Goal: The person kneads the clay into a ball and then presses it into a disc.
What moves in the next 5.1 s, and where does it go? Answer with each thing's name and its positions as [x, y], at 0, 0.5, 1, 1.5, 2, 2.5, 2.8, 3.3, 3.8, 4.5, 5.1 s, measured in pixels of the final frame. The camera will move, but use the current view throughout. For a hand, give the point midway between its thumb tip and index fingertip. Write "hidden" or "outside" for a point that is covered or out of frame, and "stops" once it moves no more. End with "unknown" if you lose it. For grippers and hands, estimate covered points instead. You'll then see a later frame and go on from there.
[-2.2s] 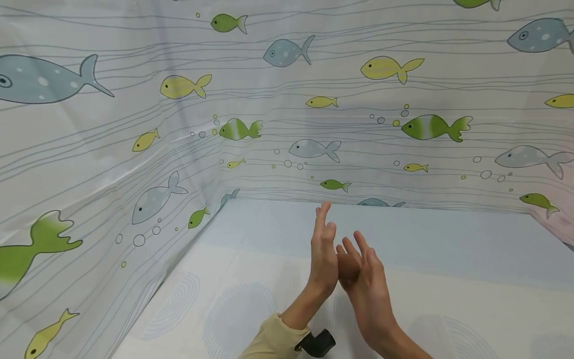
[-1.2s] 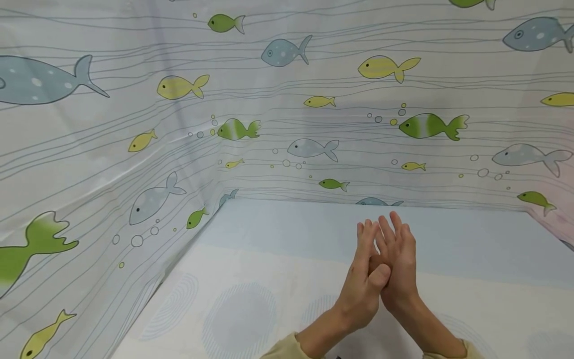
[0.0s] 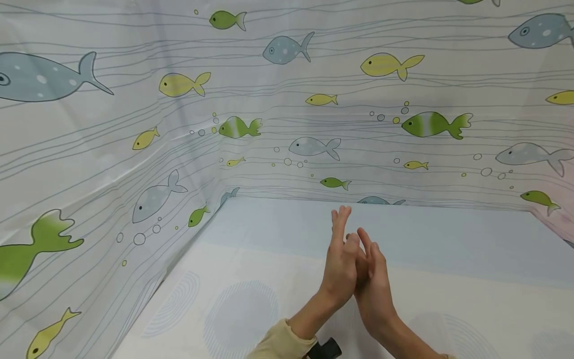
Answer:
brown clay ball: [358, 266] [352, 265] [350, 265] [353, 265] [372, 266] [379, 266] [380, 263] [362, 266] [347, 265] [351, 265] [379, 266]
left hand: [348, 220] [336, 213] [329, 211] [334, 213] [361, 234] [376, 239] [376, 235] [352, 225] [330, 213] [338, 218] [370, 235]
right hand: [363, 235] [361, 236] [359, 240] [364, 235] [382, 224] [398, 216] [397, 215] [363, 228] [350, 239] [355, 235] [392, 217]

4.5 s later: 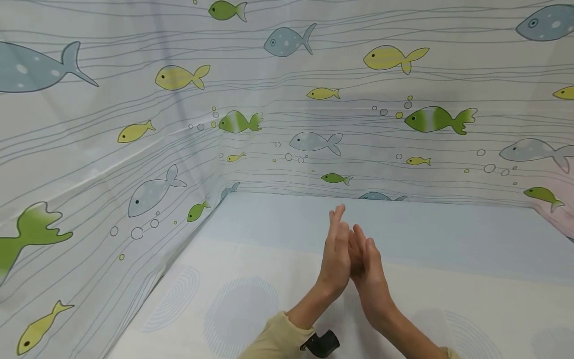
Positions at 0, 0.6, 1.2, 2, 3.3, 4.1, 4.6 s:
brown clay ball: [353, 262] [381, 263] [372, 264] [351, 263] [379, 265] [364, 263] [368, 262]
left hand: [340, 215] [373, 232] [363, 227] [337, 210] [373, 230] [353, 218] [355, 224]
right hand: [358, 232] [395, 214] [375, 221] [354, 236] [387, 219] [365, 230] [381, 221]

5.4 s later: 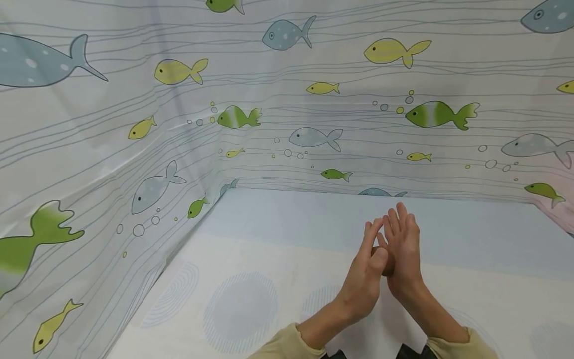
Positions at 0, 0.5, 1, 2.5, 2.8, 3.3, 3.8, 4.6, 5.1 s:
brown clay ball: [383, 261] [374, 261] [359, 262] [367, 260] [357, 260] [363, 259] [377, 261] [362, 263] [362, 258]
left hand: [381, 232] [370, 223] [346, 215] [356, 216] [341, 209] [347, 217] [364, 228] [349, 215] [342, 211]
right hand: [401, 207] [385, 216] [365, 226] [374, 221] [362, 230] [376, 219] [393, 211] [367, 226] [373, 221]

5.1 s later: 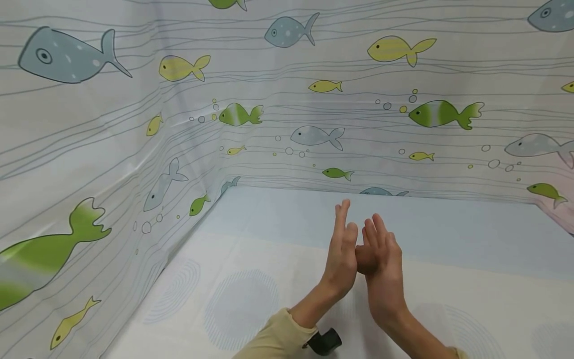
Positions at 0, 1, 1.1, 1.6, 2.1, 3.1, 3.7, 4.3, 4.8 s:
brown clay ball: [367, 259] [380, 264] [380, 263] [377, 261] [368, 263] [379, 266] [377, 265] [364, 259] [369, 259]
left hand: [346, 212] [369, 230] [371, 230] [369, 225] [357, 219] [371, 228] [369, 226] [347, 211] [349, 214]
right hand: [378, 222] [399, 214] [400, 215] [392, 217] [374, 225] [393, 214] [388, 216] [370, 225] [381, 217]

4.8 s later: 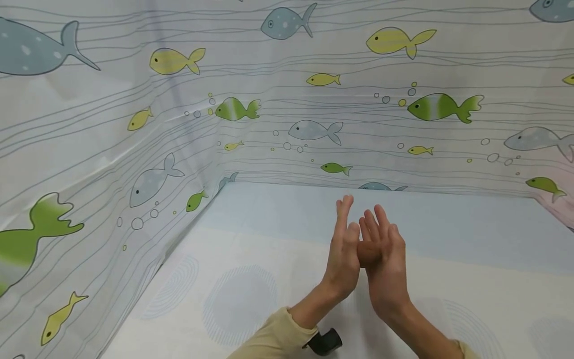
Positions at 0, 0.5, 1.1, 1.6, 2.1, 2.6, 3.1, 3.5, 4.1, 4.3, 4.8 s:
brown clay ball: [369, 254] [380, 260] [376, 259] [364, 257] [363, 254] [376, 258] [380, 255] [372, 254] [358, 254] [359, 254] [370, 255]
left hand: [349, 209] [368, 223] [368, 220] [350, 210] [345, 209] [364, 222] [373, 222] [362, 214] [338, 201] [339, 201] [353, 211]
right hand: [381, 213] [392, 207] [387, 212] [370, 221] [375, 219] [389, 211] [399, 207] [380, 214] [365, 221] [369, 219] [382, 212]

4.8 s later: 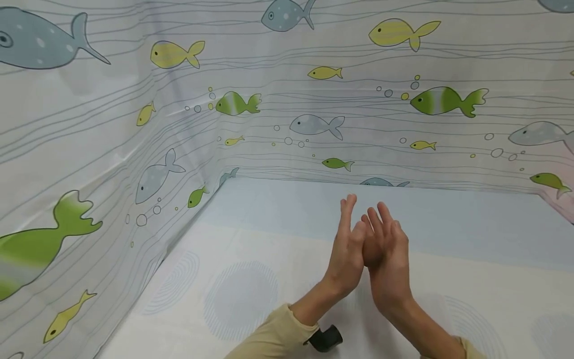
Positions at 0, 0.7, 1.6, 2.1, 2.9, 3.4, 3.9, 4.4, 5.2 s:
brown clay ball: [371, 252] [384, 250] [366, 254] [360, 249] [379, 255] [383, 252] [370, 253] [362, 251] [376, 254]
left hand: [355, 209] [378, 222] [353, 207] [338, 198] [367, 216] [376, 217] [359, 208] [341, 202] [360, 216]
right hand: [384, 210] [412, 195] [375, 214] [370, 216] [395, 204] [401, 200] [376, 212] [374, 215] [388, 207]

